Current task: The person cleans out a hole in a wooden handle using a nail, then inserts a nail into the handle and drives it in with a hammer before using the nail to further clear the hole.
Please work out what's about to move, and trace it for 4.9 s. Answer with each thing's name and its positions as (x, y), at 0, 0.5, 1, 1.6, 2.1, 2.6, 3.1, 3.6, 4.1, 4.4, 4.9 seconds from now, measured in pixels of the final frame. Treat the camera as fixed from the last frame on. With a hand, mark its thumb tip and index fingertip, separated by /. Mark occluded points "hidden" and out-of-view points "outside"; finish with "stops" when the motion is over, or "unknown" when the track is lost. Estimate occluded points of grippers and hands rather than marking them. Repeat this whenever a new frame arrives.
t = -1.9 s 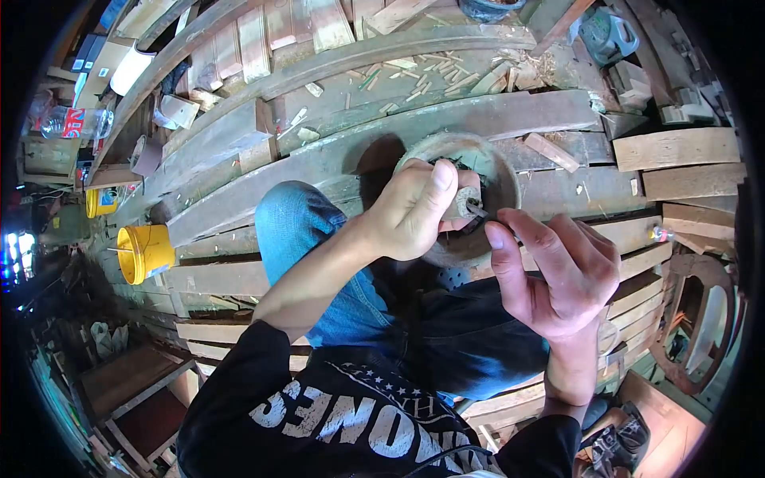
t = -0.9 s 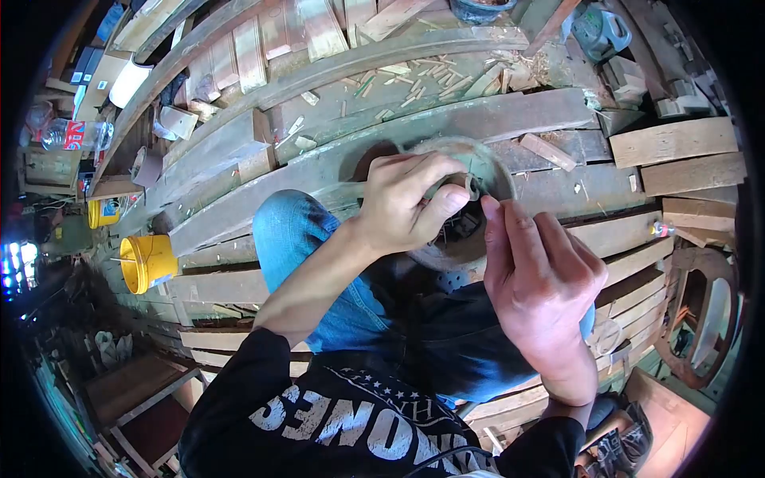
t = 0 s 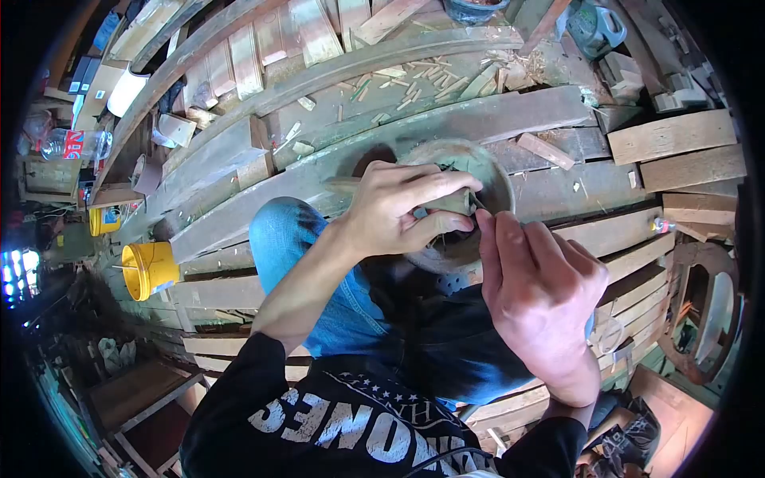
wooden tool handle: (433, 197) (443, 191) (350, 201) (330, 215) (328, 220) (432, 236) (424, 236) (394, 211) (416, 208) (412, 198) (413, 188)
long metal nail: (478, 204) (487, 196) (518, 209) (510, 215) (504, 221) (485, 255) (451, 254) (452, 247) (452, 229) (454, 222) (497, 197)
left hand: (459, 226)/(472, 182) (476, 206)/(489, 180) (397, 217)/(392, 209) (394, 225)/(383, 218) (405, 222)/(392, 215) (461, 234)/(436, 237) (458, 223)/(422, 232) (441, 213)/(428, 221) (431, 202)/(438, 205) (418, 196)/(435, 193) (437, 180)/(420, 189)
right hand: (493, 223)/(506, 229) (504, 206)/(514, 211) (533, 213)/(541, 215) (530, 221)/(532, 217) (524, 226)/(531, 227) (502, 259)/(511, 256) (476, 267)/(487, 259) (467, 257)/(480, 264) (472, 245)/(485, 252) (468, 240)/(480, 247) (505, 205)/(499, 202)

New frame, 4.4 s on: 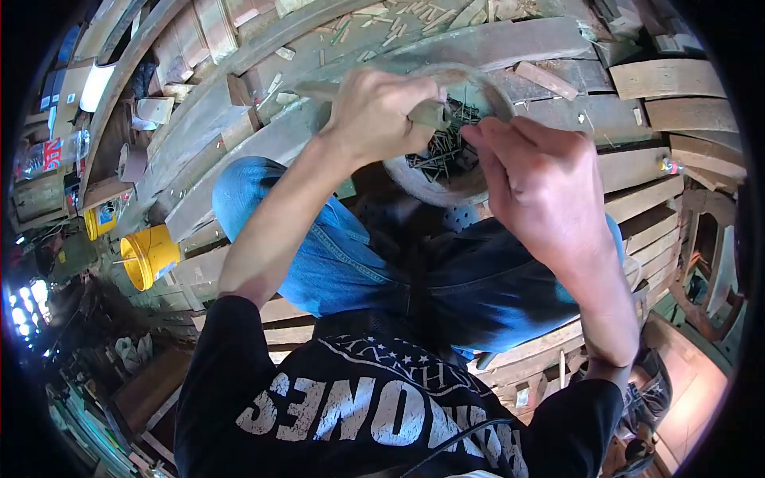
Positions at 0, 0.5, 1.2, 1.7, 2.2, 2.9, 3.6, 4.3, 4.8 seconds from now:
wooden tool handle: (406, 110) (405, 96) (429, 118) (426, 123) (384, 109) (375, 112) (377, 113) (393, 97) (426, 93)
long metal nail: (460, 122) (511, 77) (511, 91) (513, 121) (464, 136) (462, 141) (461, 149) (465, 120) (459, 74)
left hand: (413, 108)/(433, 102) (433, 85)/(414, 96) (462, 119)/(433, 121) (456, 124)/(449, 121) (418, 125)/(429, 123) (407, 136)/(426, 122) (404, 141)/(423, 129) (449, 108)/(444, 110) (471, 85)/(432, 102)
right hand: (480, 142)/(496, 150) (523, 85)/(514, 84) (499, 94)/(503, 94) (512, 122)/(510, 107) (489, 148)/(493, 148) (485, 159)/(495, 163) (491, 176)/(491, 167) (507, 158)/(499, 130) (554, 115)/(598, 30)

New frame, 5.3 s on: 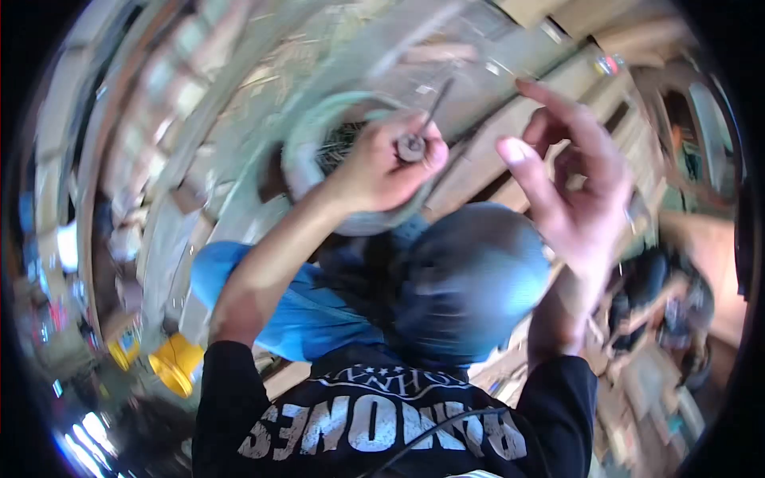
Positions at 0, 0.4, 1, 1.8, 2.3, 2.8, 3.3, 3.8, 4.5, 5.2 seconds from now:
wooden tool handle: (410, 147) (533, 187) (535, 230) (541, 242) hidden hidden hidden hidden hidden hidden
long metal nail: (436, 105) (556, 175) (548, 238) (554, 255) (576, 257) (570, 253) stops
claw hammer: hidden (525, 269) (518, 291) (548, 243) (550, 239) (551, 236) (607, 316) (616, 309) (610, 305) (626, 312)
left hand: (445, 151)/(428, 152) (554, 202)/(537, 195) (543, 238)/(544, 230) (547, 255)/(569, 227) (568, 262)/(580, 250) (567, 247)/(570, 244) (566, 241)/(574, 243) (563, 245)/(574, 240) stops
right hand: (502, 142)/(527, 88) (509, 278)/(542, 269) (513, 291)/(518, 294) (524, 236)/(527, 227) (523, 232)/(524, 234) (521, 234)/(524, 237) (609, 327)/(583, 333) (615, 321)/(590, 341) (610, 316)/(590, 341) (621, 322)/(596, 342)

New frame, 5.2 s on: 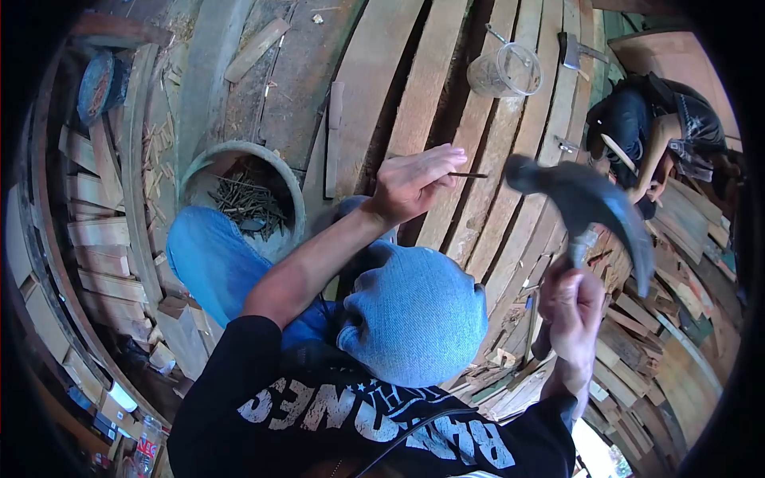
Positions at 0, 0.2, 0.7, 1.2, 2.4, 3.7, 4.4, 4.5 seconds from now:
wooden tool handle: hidden hidden hidden (426, 183) (438, 186) (444, 184) (449, 183) (447, 177)
long metal nail: (467, 174) (464, 175) (470, 177) (472, 192) (472, 192) (478, 188) (483, 184) (477, 173)
claw hammer: (578, 241) (552, 237) (613, 249) (524, 205) (524, 200) (519, 188) (519, 184) (524, 184)
left hand: (450, 173)/(459, 159) (448, 177)/(458, 164) (447, 166)/(456, 165) (452, 211)/(439, 164) (461, 206)/(448, 176) (455, 183)/(465, 173) (459, 182)/(470, 175) (455, 173)/(464, 168)
right hand: (568, 267)/(546, 297) (545, 260)/(540, 290) (604, 275)/(568, 303) (461, 219)/(475, 189) (465, 197)/(468, 185) (466, 188)/(466, 176) (467, 185)/(468, 169) (479, 191)/(477, 174)

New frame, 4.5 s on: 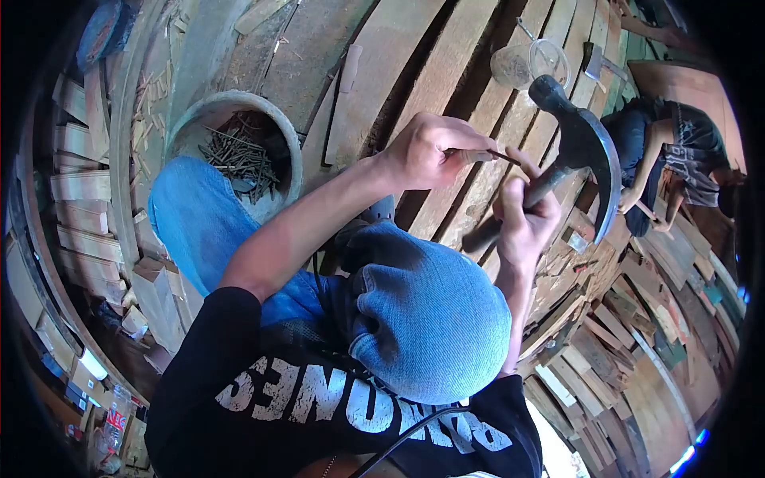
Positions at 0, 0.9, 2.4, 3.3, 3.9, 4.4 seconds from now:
wooden tool handle: (472, 155) (469, 149) (467, 162) (421, 188) (425, 198) (427, 205)
long metal nail: (504, 157) (502, 148) (497, 163) (449, 222) (457, 190) (464, 212)
claw hammer: (552, 176) (575, 238) (601, 275) (553, 251) (517, 284) (528, 216)
left hand: (481, 152)/(492, 148) (483, 147)/(489, 142) (480, 160)/(488, 151) (426, 210)/(442, 203) (435, 190)/(440, 182) (446, 219)/(449, 196)
right hand: (505, 175)/(504, 157) (580, 256)/(545, 268) (593, 301)/(556, 300) (508, 261)/(505, 261) (505, 299)/(496, 310) (472, 231)/(488, 209)

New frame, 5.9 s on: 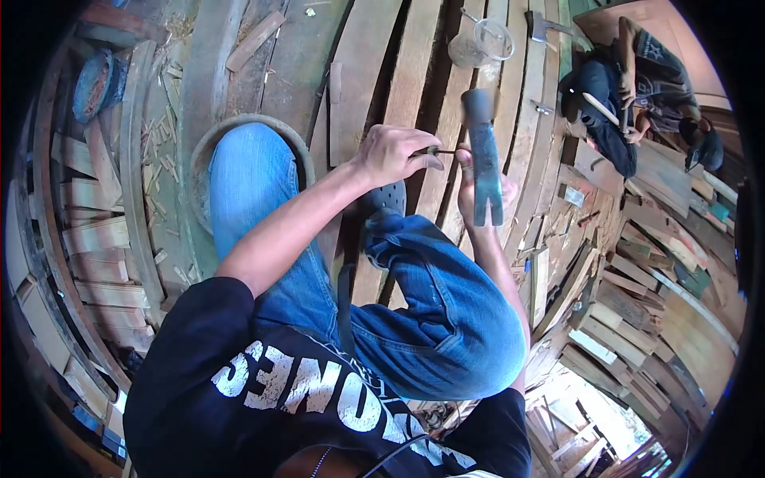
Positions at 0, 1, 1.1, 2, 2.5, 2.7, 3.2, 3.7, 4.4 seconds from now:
long metal nail: (449, 152) (443, 135) (451, 135) (450, 132) (449, 127) (452, 134) (457, 132) (453, 126) (448, 127)
claw hammer: (484, 165) (478, 159) (524, 167) (549, 189) (540, 183) (526, 180) (544, 178) (551, 172) (525, 173)
left hand: (439, 167)/(437, 146) (432, 139)/(431, 131) (431, 138)/(430, 130) (426, 136)/(428, 124) (427, 131)/(428, 120) (431, 136)/(433, 125) (432, 134)/(434, 123) (431, 129)/(431, 120) (429, 131)/(429, 118)
right hand: (460, 168)/(467, 155) (466, 160)/(481, 130) (485, 162)/(493, 149) (535, 197)/(519, 227) (526, 194)/(519, 239) (517, 191)/(519, 235) (533, 183)/(521, 228) (541, 184)/(525, 222) (516, 182)/(518, 229)

